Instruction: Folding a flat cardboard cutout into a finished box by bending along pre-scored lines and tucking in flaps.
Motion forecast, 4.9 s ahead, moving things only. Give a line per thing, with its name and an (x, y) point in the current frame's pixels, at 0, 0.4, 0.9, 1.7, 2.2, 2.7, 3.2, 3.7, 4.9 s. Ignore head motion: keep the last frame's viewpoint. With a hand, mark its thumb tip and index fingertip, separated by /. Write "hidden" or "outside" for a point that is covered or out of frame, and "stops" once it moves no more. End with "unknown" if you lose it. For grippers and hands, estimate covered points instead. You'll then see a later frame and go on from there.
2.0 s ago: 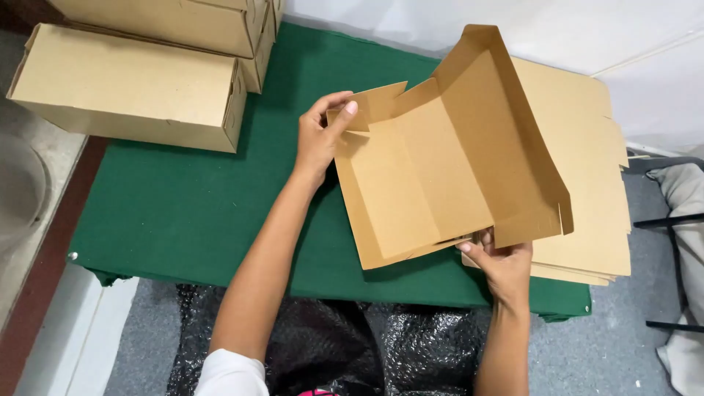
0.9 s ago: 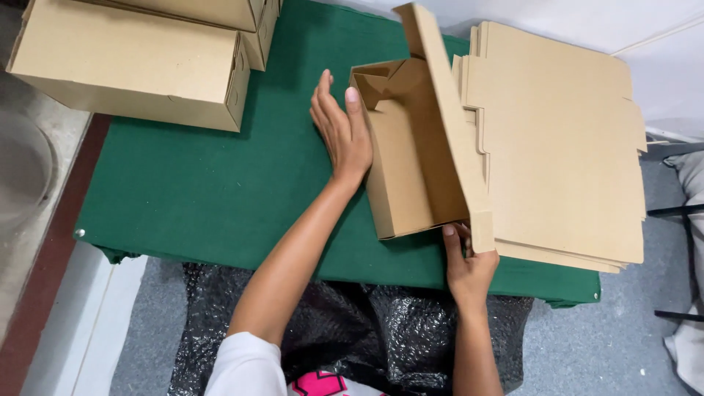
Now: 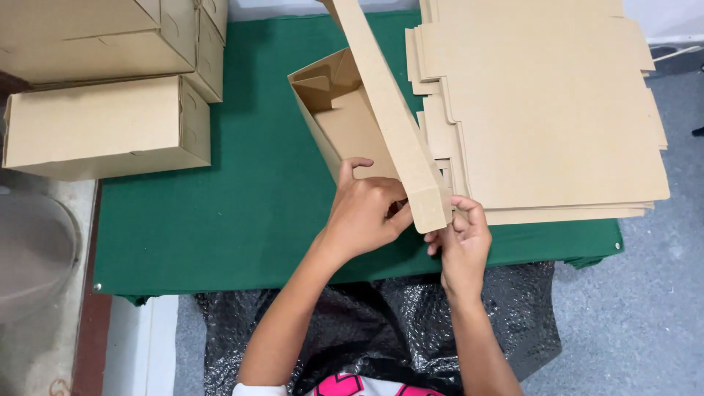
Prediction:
brown cardboard box cutout with lid: (374, 126) (374, 134) (366, 142) (368, 142) (367, 140) (365, 137) (361, 134) (364, 134) (360, 139)
left hand: (411, 203)/(400, 220) (408, 205)/(397, 210) (410, 201)/(408, 201) (420, 207)/(411, 187) (421, 207)/(410, 191) (415, 210)/(405, 192) (411, 211)/(403, 180) (419, 213)/(410, 195) (429, 204)/(415, 193)
right hand: (440, 215)/(450, 201) (431, 213)/(434, 211) (443, 214)/(449, 198) (440, 223)/(453, 196) (438, 223)/(451, 196) (431, 216)/(451, 190) (447, 199)/(459, 192) (439, 209)/(445, 195) (442, 187)/(451, 182)

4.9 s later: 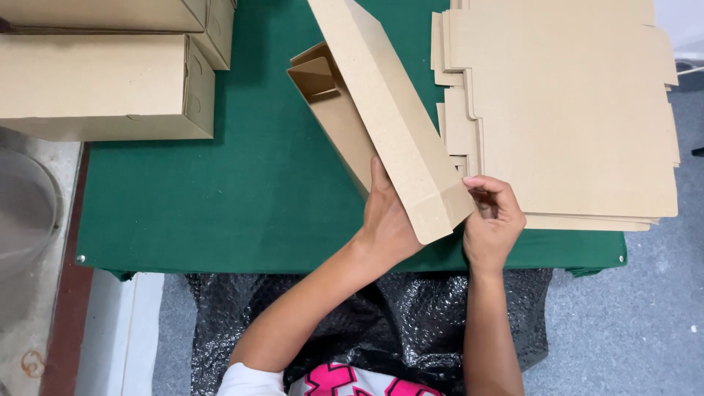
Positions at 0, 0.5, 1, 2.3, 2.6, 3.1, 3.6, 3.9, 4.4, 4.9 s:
left hand: (451, 202)/(437, 189) (430, 200)/(425, 195) (381, 223)/(378, 209) (381, 208)/(381, 212) (382, 207)/(380, 213) (375, 201)/(379, 205) (379, 201)/(380, 210) (387, 206)/(383, 205) (386, 206)/(383, 203) (383, 213)/(383, 213)
right hand: (458, 185)/(469, 180) (447, 190)/(453, 178) (455, 197)/(458, 198) (413, 231)/(436, 212) (404, 232)/(427, 206) (401, 228)/(428, 203) (396, 220)/(416, 214) (398, 221)/(413, 216) (392, 214)/(410, 207) (396, 215)/(412, 205)

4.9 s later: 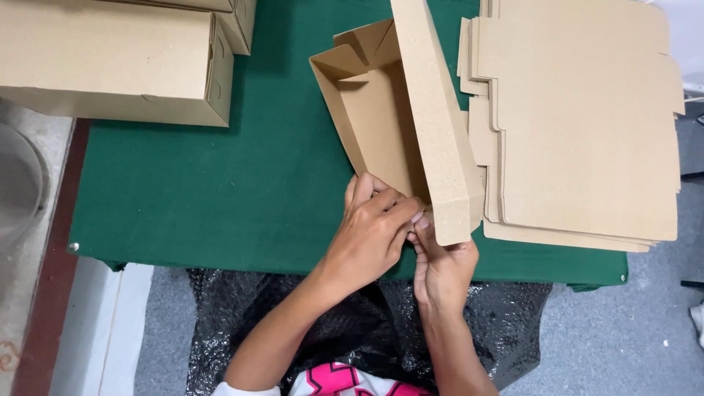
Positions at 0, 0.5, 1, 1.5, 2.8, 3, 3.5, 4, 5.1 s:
brown cardboard box cutout with lid: (403, 126) (399, 129) (412, 121) (423, 126) (437, 122) (442, 123) (436, 121) (420, 136) (407, 91)
left hand: (413, 221)/(414, 221) (415, 224)/(413, 208) (420, 209)/(428, 228) (417, 209)/(421, 219) (481, 220)/(495, 209) (470, 223)/(498, 201) (407, 191)/(396, 147) (332, 183)/(318, 139) (356, 190)/(363, 179)
right hand: (418, 223)/(434, 213) (436, 237)/(443, 234) (457, 219)/(456, 229) (432, 228)/(430, 249) (474, 235)/(502, 213) (453, 239)/(545, 221) (448, 235)/(548, 174) (491, 181)/(506, 147) (432, 194)/(415, 187)

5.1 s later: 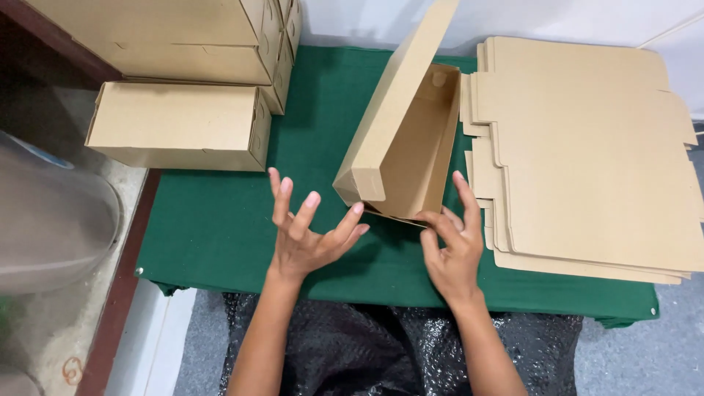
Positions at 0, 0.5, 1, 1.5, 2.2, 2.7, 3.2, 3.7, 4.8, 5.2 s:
brown cardboard box cutout with lid: (405, 137) (427, 136) (430, 137) (426, 134) (418, 134) (410, 134) (401, 127) stops
left hand: (364, 220)/(368, 209) (368, 217)/(371, 195) (373, 222)/(371, 207) (432, 216)/(457, 197) (421, 218)/(428, 227) (421, 226)/(428, 221) (420, 200)/(422, 204) (422, 203)/(417, 207) (423, 202)/(424, 208) (421, 212)/(425, 200)
right hand: (433, 223)/(416, 216) (450, 215)/(433, 202) (442, 221)/(432, 207) (443, 216)/(430, 204) (434, 218)/(417, 232) (426, 231)/(423, 236) (423, 227)/(422, 220) (418, 225)/(418, 218) (424, 209)/(426, 213) (427, 210)/(428, 209)

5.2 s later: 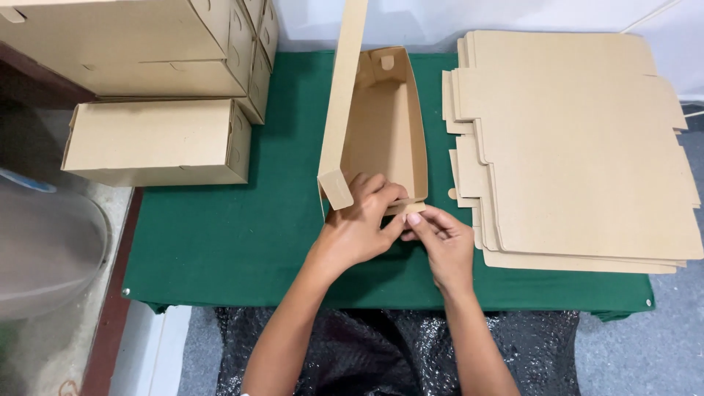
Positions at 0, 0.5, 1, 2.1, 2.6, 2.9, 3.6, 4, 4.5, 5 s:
brown cardboard box cutout with lid: (374, 126) (379, 125) (386, 126) (387, 135) (408, 125) (412, 121) (416, 114) (416, 110) stops
left hand: (401, 215)/(404, 203) (393, 207)/(399, 201) (390, 199)/(399, 207) (353, 236)/(362, 243) (375, 218)/(367, 212) (374, 198)/(374, 203) (391, 189)/(380, 211) (386, 194)/(398, 186) (397, 188)/(401, 180) (408, 186)/(407, 179)
right hand: (408, 212)/(410, 211) (415, 202)/(418, 196) (419, 190)/(418, 193) (437, 189)/(435, 192) (437, 191)/(430, 191) (448, 192)/(451, 194) (418, 183)/(402, 200) (417, 192)/(410, 200) (411, 204)/(418, 210) (409, 206)/(411, 208)

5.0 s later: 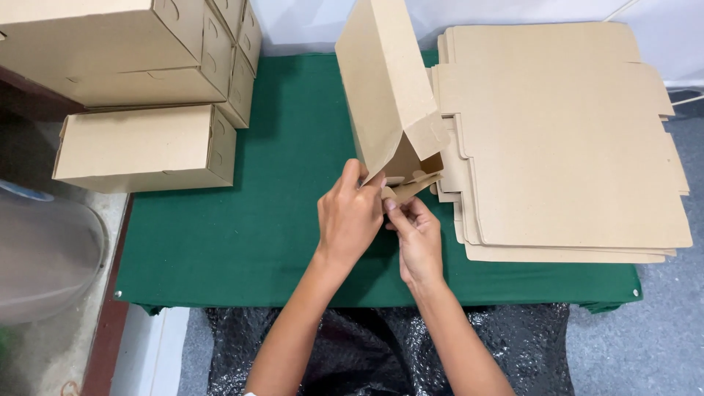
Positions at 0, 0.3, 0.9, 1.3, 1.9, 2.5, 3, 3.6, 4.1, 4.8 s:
brown cardboard box cutout with lid: (393, 108) (389, 107) (391, 103) (398, 102) (377, 112) (378, 111) (377, 109) (387, 111) (389, 110) (382, 106)
left hand: (381, 183)/(380, 176) (369, 183)/(374, 177) (367, 178)/(373, 175) (376, 178)/(362, 187) (354, 174)/(349, 176) (355, 172)/(353, 177) (357, 175)/(353, 177) (346, 175)/(352, 166) (345, 175)/(346, 172) (348, 169)/(342, 177)
right hand: (388, 204)/(390, 205) (385, 198)/(390, 207) (378, 188)/(380, 192) (377, 186)/(377, 195) (371, 189)/(375, 198) (368, 184)/(373, 195) (361, 174)/(365, 188) (357, 185)/(367, 187) (363, 178)/(373, 183) (364, 173)/(375, 178)

